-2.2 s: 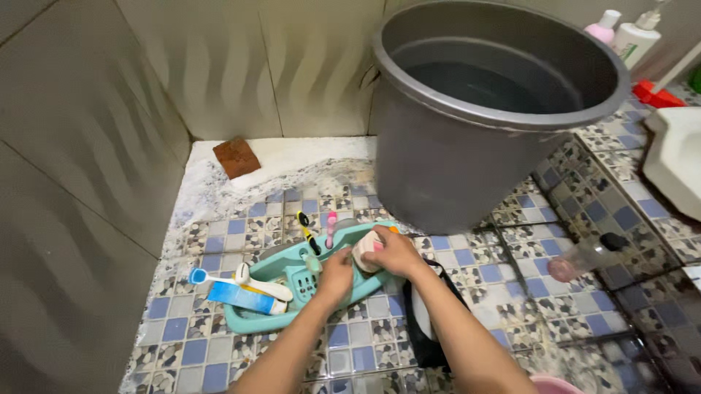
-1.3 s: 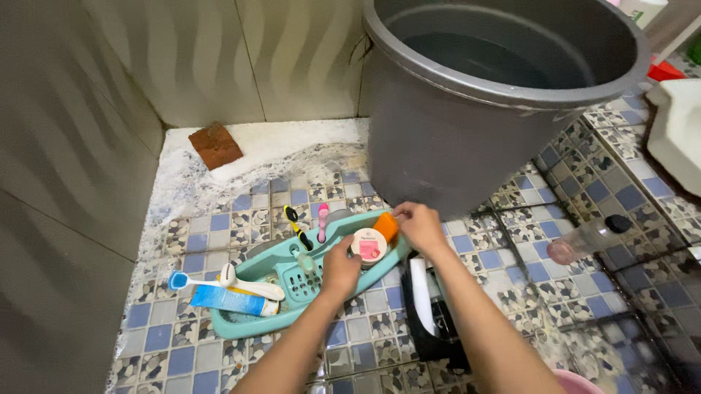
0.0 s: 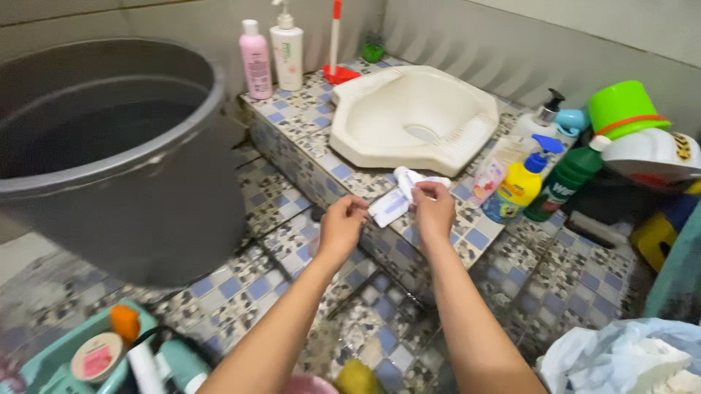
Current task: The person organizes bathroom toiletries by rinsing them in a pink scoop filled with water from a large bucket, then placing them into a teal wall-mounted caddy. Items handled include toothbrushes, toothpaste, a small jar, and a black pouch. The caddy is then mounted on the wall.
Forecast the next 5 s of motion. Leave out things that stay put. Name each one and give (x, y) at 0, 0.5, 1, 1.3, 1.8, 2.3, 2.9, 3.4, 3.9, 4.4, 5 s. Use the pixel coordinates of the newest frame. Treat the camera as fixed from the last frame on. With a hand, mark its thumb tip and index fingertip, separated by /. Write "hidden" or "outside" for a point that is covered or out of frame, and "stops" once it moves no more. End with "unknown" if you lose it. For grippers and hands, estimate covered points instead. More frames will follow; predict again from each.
short white toothpaste tube: (410, 184) (417, 192) (356, 194) (232, 268) (120, 368) outside outside stops
long white Herbal toothpaste tube: (392, 205) (392, 205) (392, 205) (392, 205) (392, 205) (392, 205) (392, 205) (392, 205) (419, 192) (399, 197) (217, 297)
left hand: (362, 210)/(365, 206) (409, 211)/(410, 200) (327, 218)/(326, 219) (203, 281)/(206, 275) (101, 392)/(102, 383) outside outside (285, 243)/(281, 228) (400, 204)/(395, 186) (390, 211)/(393, 201) (221, 300)/(222, 293)
right hand: (415, 190)/(417, 187) (426, 204)/(428, 209) (383, 195)/(392, 204) (264, 251)/(265, 258) (144, 342)/(148, 342) (121, 366)/(130, 358) (137, 321)/(131, 325) (337, 199)/(331, 199) (414, 200)/(413, 211) (401, 196)/(405, 208) (219, 260)/(222, 272)

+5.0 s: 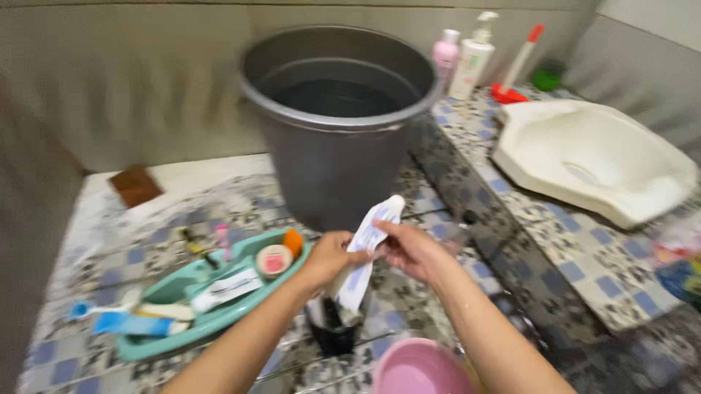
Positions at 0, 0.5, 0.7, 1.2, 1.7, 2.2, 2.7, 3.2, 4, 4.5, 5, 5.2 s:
teal plastic caddy: (214, 295) (214, 295) (214, 295) (214, 295) (214, 295) (214, 295) (214, 295) (221, 289) (232, 291) (222, 273) (210, 211) (214, 150)
long white Herbal toothpaste tube: (367, 252) (248, 308) (226, 311) (220, 288) (219, 280) (211, 277) (191, 277) stops
left hand: (370, 255)/(368, 251) (267, 314)/(270, 308) (244, 316)/(244, 312) (205, 304)/(207, 293) (218, 298)/(208, 278) (224, 305)/(207, 280) (178, 318)/(166, 309) (178, 315)/(147, 311) (173, 321)/(141, 327) (149, 294)/(117, 296) (117, 220)/(76, 219) (104, 161)/(68, 150)
right hand: (378, 223)/(375, 234) (261, 292)/(262, 291) (248, 297)/(251, 298) (256, 278)/(257, 277) (260, 277)/(262, 285) (272, 274)/(269, 279) (302, 236)/(300, 238) (306, 231)/(309, 227) (316, 253)/(314, 245) (324, 236)/(325, 233) (367, 203)/(371, 201) (409, 173)/(410, 171)

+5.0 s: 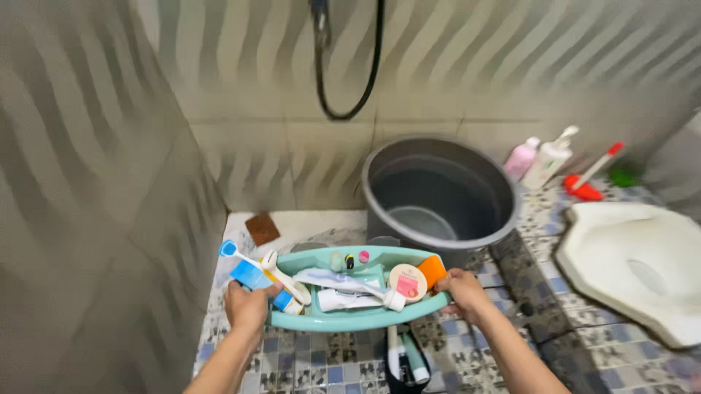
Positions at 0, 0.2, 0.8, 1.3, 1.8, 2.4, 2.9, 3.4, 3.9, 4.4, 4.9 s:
teal plastic caddy: (345, 291) (371, 271) (598, 202) outside hidden hidden hidden hidden hidden hidden hidden
left hand: (279, 286)/(251, 282) (294, 258)/(267, 245) (492, 144)/(457, 136) outside unknown
right hand: (437, 285)/(439, 283) (477, 277)/(476, 273) outside unknown

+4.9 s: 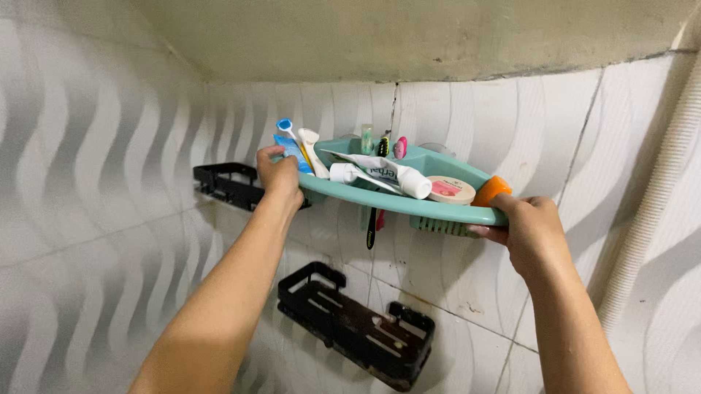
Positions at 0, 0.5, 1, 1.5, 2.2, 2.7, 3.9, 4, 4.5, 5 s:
teal plastic caddy: (389, 186) (392, 192) (405, 194) (413, 199) (410, 205) (415, 205) (409, 206) (411, 206) (408, 205) (431, 187)
left hand: (295, 161)/(280, 147) (307, 166)/(294, 154) (322, 162)/(310, 155) (330, 169)/(318, 159) (328, 176)/(312, 168) (326, 168)/(311, 165) (323, 177)/(308, 178) (322, 173)/(309, 174) (319, 180)/(302, 178) (333, 163)/(318, 164)
right hand: (498, 196)/(490, 213) (505, 204)/(493, 215) (525, 209)/(516, 196) (536, 216)/(526, 206) (537, 219)/(531, 218) (539, 218)/(536, 221) (431, 229)/(432, 210) (431, 222)/(437, 205) (429, 221)/(432, 210) (451, 197)/(459, 190)

